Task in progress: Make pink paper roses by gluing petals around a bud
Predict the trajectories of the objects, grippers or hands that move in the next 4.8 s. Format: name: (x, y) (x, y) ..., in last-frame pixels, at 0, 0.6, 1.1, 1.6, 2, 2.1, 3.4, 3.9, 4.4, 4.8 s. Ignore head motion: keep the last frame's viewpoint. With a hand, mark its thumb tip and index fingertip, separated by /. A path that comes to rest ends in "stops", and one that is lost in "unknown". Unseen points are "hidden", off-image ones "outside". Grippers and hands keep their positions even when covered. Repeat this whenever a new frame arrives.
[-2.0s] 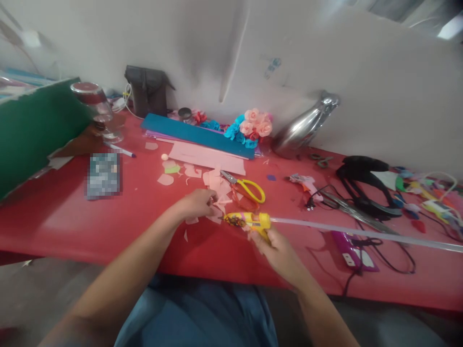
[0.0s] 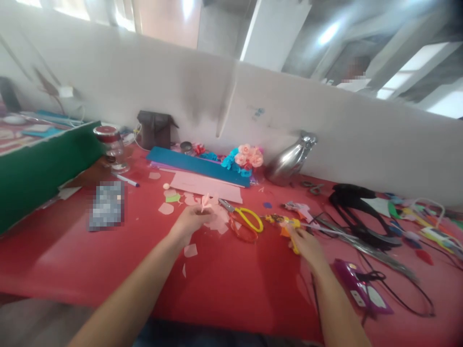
partly made pink paper rose: (205, 202) (201, 201) (202, 193) (206, 195) (206, 198) (207, 198) (214, 203) stops
pink paper petal: (213, 212) (217, 206) (225, 198) (221, 203) (219, 202) (219, 203) (221, 209) (221, 209) (219, 212) (221, 207)
left hand: (219, 216)/(212, 217) (218, 209)/(212, 208) (210, 199)/(212, 200) (211, 201)/(209, 204) (212, 205)/(211, 203) (213, 206)/(212, 204) (211, 213)/(211, 217) stops
right hand: (286, 225)/(288, 237) (212, 218)/(213, 211) (221, 205)/(226, 209) (227, 207)/(228, 211) (229, 205)/(228, 207) (229, 205)/(228, 207) (227, 206)/(225, 209) (226, 206)/(225, 208) stops

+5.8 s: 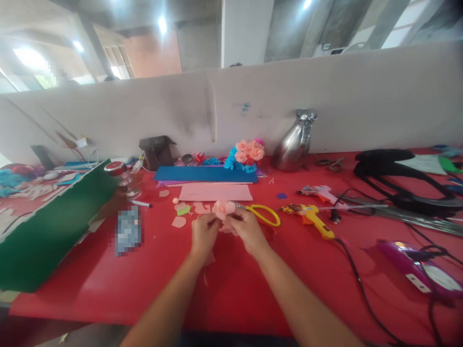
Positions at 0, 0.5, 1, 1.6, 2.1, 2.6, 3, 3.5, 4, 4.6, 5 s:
partly made pink paper rose: (222, 209) (231, 204) (223, 207) (223, 209) (221, 208) (220, 207) (220, 207) (220, 207) (219, 208) (222, 212) (222, 213)
left hand: (219, 219)/(225, 221) (135, 235)/(132, 222) (196, 213)/(200, 209) (218, 217)/(219, 215) (222, 220)/(220, 214) (219, 215)/(217, 214) (216, 212)/(216, 213) (216, 213)/(217, 214) (219, 214)/(222, 215) (216, 217)/(221, 222) (217, 217)/(221, 220)
right hand: (222, 215)/(221, 213) (225, 208)/(225, 205) (221, 215)/(223, 218) (219, 217)/(219, 210) (220, 217)/(221, 210) (219, 217)/(220, 215) (220, 216)/(220, 215) (220, 216)/(221, 214) (218, 217)/(219, 215) (228, 210)/(226, 216) (232, 208)/(229, 210)

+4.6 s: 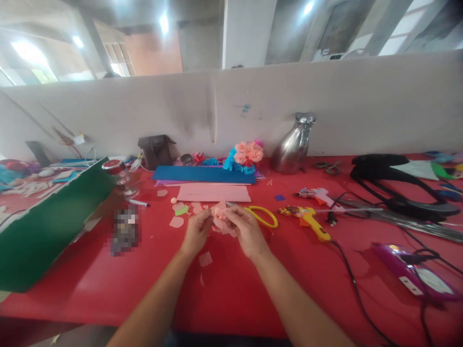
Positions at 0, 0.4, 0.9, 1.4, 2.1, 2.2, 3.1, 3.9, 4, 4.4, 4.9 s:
right hand: (226, 210)/(224, 216) (230, 209)/(227, 211) (228, 210)/(225, 216) (230, 208)/(227, 214) (223, 215)/(223, 219) (223, 216)/(222, 221) (230, 207)/(227, 219) (225, 214)/(224, 223) (221, 215)/(218, 226) (215, 222)/(214, 225) (217, 220)/(216, 228)

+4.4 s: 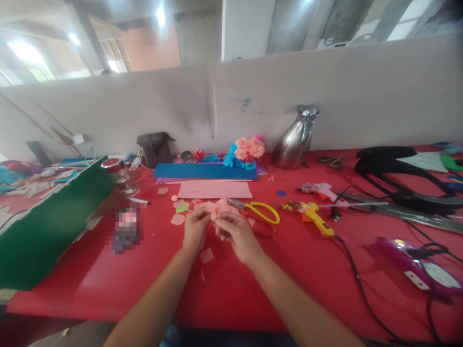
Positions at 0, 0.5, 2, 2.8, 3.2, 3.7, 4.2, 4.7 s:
right hand: (216, 219)/(215, 222) (218, 217)/(218, 225) (223, 214)/(219, 224) (220, 215)/(219, 224) (219, 220)/(221, 220) (221, 217)/(220, 217) (228, 213)/(227, 213) (229, 207)/(229, 215)

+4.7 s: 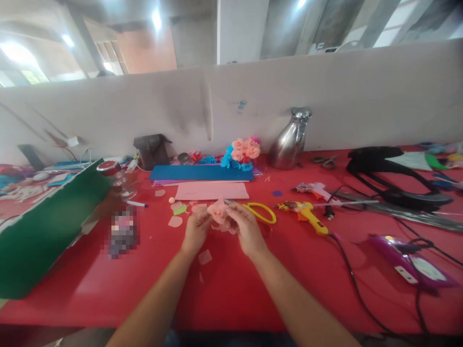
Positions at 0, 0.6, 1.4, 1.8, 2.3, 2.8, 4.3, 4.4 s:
partly made pink paper rose: (218, 211) (219, 210) (216, 211) (216, 209) (217, 210) (217, 213) (189, 200) (187, 203)
left hand: (215, 215)/(221, 218) (216, 216)/(216, 223) (214, 215)/(216, 215) (214, 214)/(215, 216) (216, 215)/(218, 218) (219, 218)/(222, 217) (195, 203)/(194, 211) (197, 203)/(195, 209)
right hand: (226, 208)/(226, 216) (233, 205)/(229, 206) (221, 211)/(221, 215) (219, 213)/(218, 213) (222, 212)/(222, 209) (223, 208)/(223, 215) (282, 213)/(277, 208) (249, 216)/(243, 214)

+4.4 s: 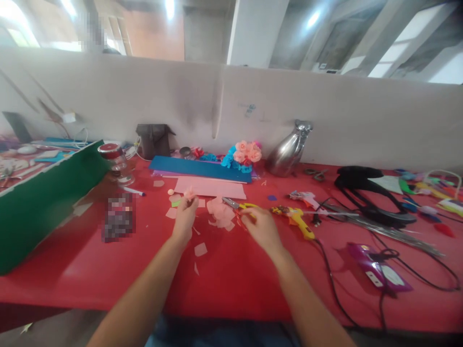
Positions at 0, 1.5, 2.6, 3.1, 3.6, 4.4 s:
partly made pink paper rose: (190, 196) (193, 198) (202, 203) stops
pink paper petal: hidden (232, 206) (218, 203) stops
left hand: (199, 197)/(196, 202) (210, 204)/(209, 201) (220, 208)/(220, 205) (219, 209)/(218, 205) unknown
right hand: (247, 214)/(241, 213) (235, 202)/(231, 201) (223, 212)/(220, 208) (221, 209)/(220, 210) (219, 212)/(219, 212) (221, 212)/(222, 215)

